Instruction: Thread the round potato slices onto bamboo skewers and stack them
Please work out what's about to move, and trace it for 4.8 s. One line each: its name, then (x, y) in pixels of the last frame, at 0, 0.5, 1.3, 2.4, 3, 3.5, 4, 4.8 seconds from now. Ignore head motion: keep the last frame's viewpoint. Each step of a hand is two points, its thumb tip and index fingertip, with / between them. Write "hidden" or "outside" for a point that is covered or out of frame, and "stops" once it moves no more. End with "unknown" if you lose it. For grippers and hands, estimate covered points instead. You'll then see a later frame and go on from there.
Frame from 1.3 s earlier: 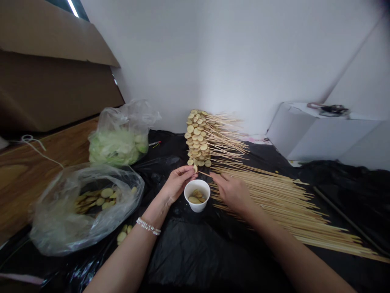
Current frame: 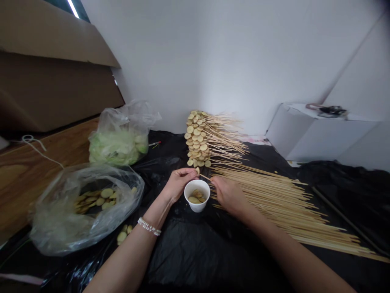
half-round potato slice: (197, 171) (190, 165) (192, 168) (194, 169) (188, 165) (195, 169) (197, 170) (197, 172)
left hand: (199, 173)/(199, 172) (190, 167)/(189, 167) (193, 169)/(193, 170) (196, 171)/(195, 171) (189, 167)/(188, 167) (196, 170)/(195, 172) (198, 171)/(196, 177) (200, 174)/(199, 176)

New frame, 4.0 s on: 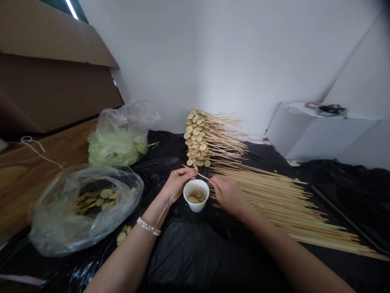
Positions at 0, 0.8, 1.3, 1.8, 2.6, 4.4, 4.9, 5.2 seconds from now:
bamboo skewer: (208, 179) (205, 178) (207, 175) (216, 172) (214, 173) (216, 170) (217, 170) (214, 172)
half-round potato slice: (196, 170) (196, 171) (204, 172) (212, 169) (211, 170) (212, 167) (214, 169) (211, 171)
white paper cup: (196, 195) (196, 195) (196, 195) (196, 192) hidden (198, 184) stops
left hand: (197, 171)/(195, 176) (199, 174)/(197, 176) (196, 170)/(198, 173) (198, 180)/(198, 179) unknown
right hand: (211, 182)/(211, 188) (209, 181)/(207, 187) (211, 177)/(208, 181) (215, 176)/(213, 182) (214, 176)/(215, 185) (218, 173)/(217, 181) (219, 174)/(216, 174) (218, 176)/(213, 176)

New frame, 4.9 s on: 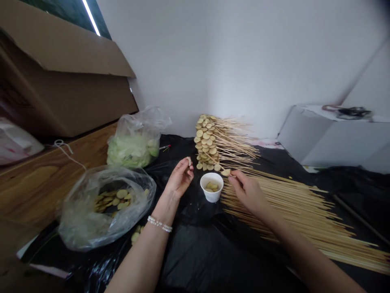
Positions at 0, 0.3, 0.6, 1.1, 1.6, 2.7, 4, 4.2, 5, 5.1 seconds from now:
bamboo skewer: (229, 174) (226, 177) stops
half-round potato slice: (226, 173) (223, 175) stops
round potato slice: (190, 162) (190, 161) (187, 170) (187, 171) (187, 169) (186, 166) (189, 163) stops
left hand: (190, 161)/(188, 160) (192, 163)/(190, 158) (188, 163)/(187, 160) (186, 166)/(187, 157) (191, 169)/(191, 155) (184, 160)/(186, 169) (191, 164)/(190, 160) (191, 164)/(188, 160) (191, 164)/(191, 160) (192, 164)/(192, 160)

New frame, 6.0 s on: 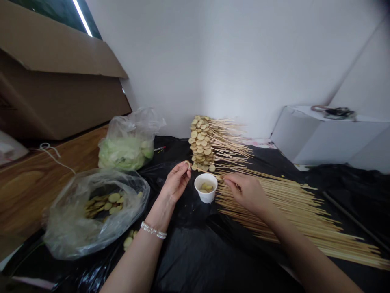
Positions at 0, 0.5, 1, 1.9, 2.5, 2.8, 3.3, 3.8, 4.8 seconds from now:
right hand: (228, 181)/(223, 184) (227, 182)/(224, 186) (227, 183)/(225, 189) (229, 183)/(225, 186) (227, 183)/(225, 187) (230, 180)/(227, 183) (228, 182)/(225, 185) (228, 183)/(224, 185) (230, 189)/(226, 192)

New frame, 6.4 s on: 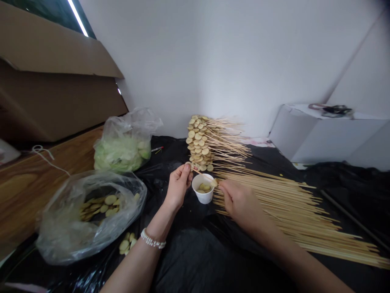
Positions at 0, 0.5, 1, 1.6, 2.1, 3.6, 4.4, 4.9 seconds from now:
bamboo skewer: (218, 186) (216, 188) (216, 188) (214, 187) (215, 185) (224, 177) (215, 186) (225, 176)
half-round potato slice: (214, 184) (213, 186) (212, 185) (211, 185) (212, 181) (221, 174) (211, 184) (222, 174)
round potato slice: (190, 167) (190, 167) (188, 166) (190, 168) (207, 176) (217, 168) (206, 178) (217, 167)
white paper cup: (204, 189) (204, 189) (204, 189) (204, 189) (204, 189) (206, 182) (208, 194) (211, 185)
left hand: (192, 165)/(197, 170) (192, 164)/(198, 171) (192, 164)/(197, 169) (197, 168)/(201, 176) (206, 174)/(203, 188) (197, 178)/(198, 172) (211, 193)/(210, 191) (198, 174)/(200, 180)
right hand: (223, 188)/(220, 195) (220, 189)/(220, 200) (218, 189)/(219, 200) (218, 189)/(217, 199) (217, 186)/(218, 197) (216, 182)/(217, 173) (217, 193)/(211, 186) (220, 184)/(218, 177)

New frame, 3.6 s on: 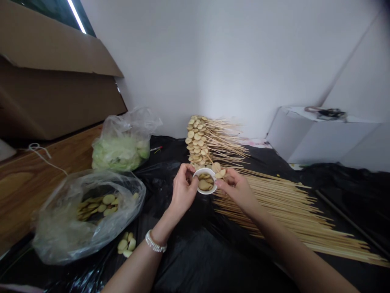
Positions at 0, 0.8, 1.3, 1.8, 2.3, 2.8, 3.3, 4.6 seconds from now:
bamboo skewer: (224, 177) (214, 186) (225, 176) (219, 180) stops
half-round potato slice: (221, 174) (211, 183) (222, 173) (216, 177) stops
round potato slice: (216, 168) (206, 177) (217, 167) (210, 172) (211, 172) (211, 174) stops
half-round potato slice: hidden hidden (201, 173) (191, 169) (189, 166) (185, 166) (184, 165) (185, 163)
white paper cup: (205, 181) (208, 194) (211, 185) (207, 189) stops
left hand: (197, 178)/(198, 172) (210, 193)/(209, 190) (198, 173)/(200, 179) (190, 171)/(188, 171) (188, 168)/(186, 166) (185, 167)/(184, 164) (183, 166)/(181, 163) (185, 163)/(184, 164)
right hand: (216, 181)/(216, 173) (216, 193)/(210, 185) (219, 184)/(217, 176) (216, 185)/(213, 178) (221, 183)/(218, 187) (221, 183)/(221, 190) stops

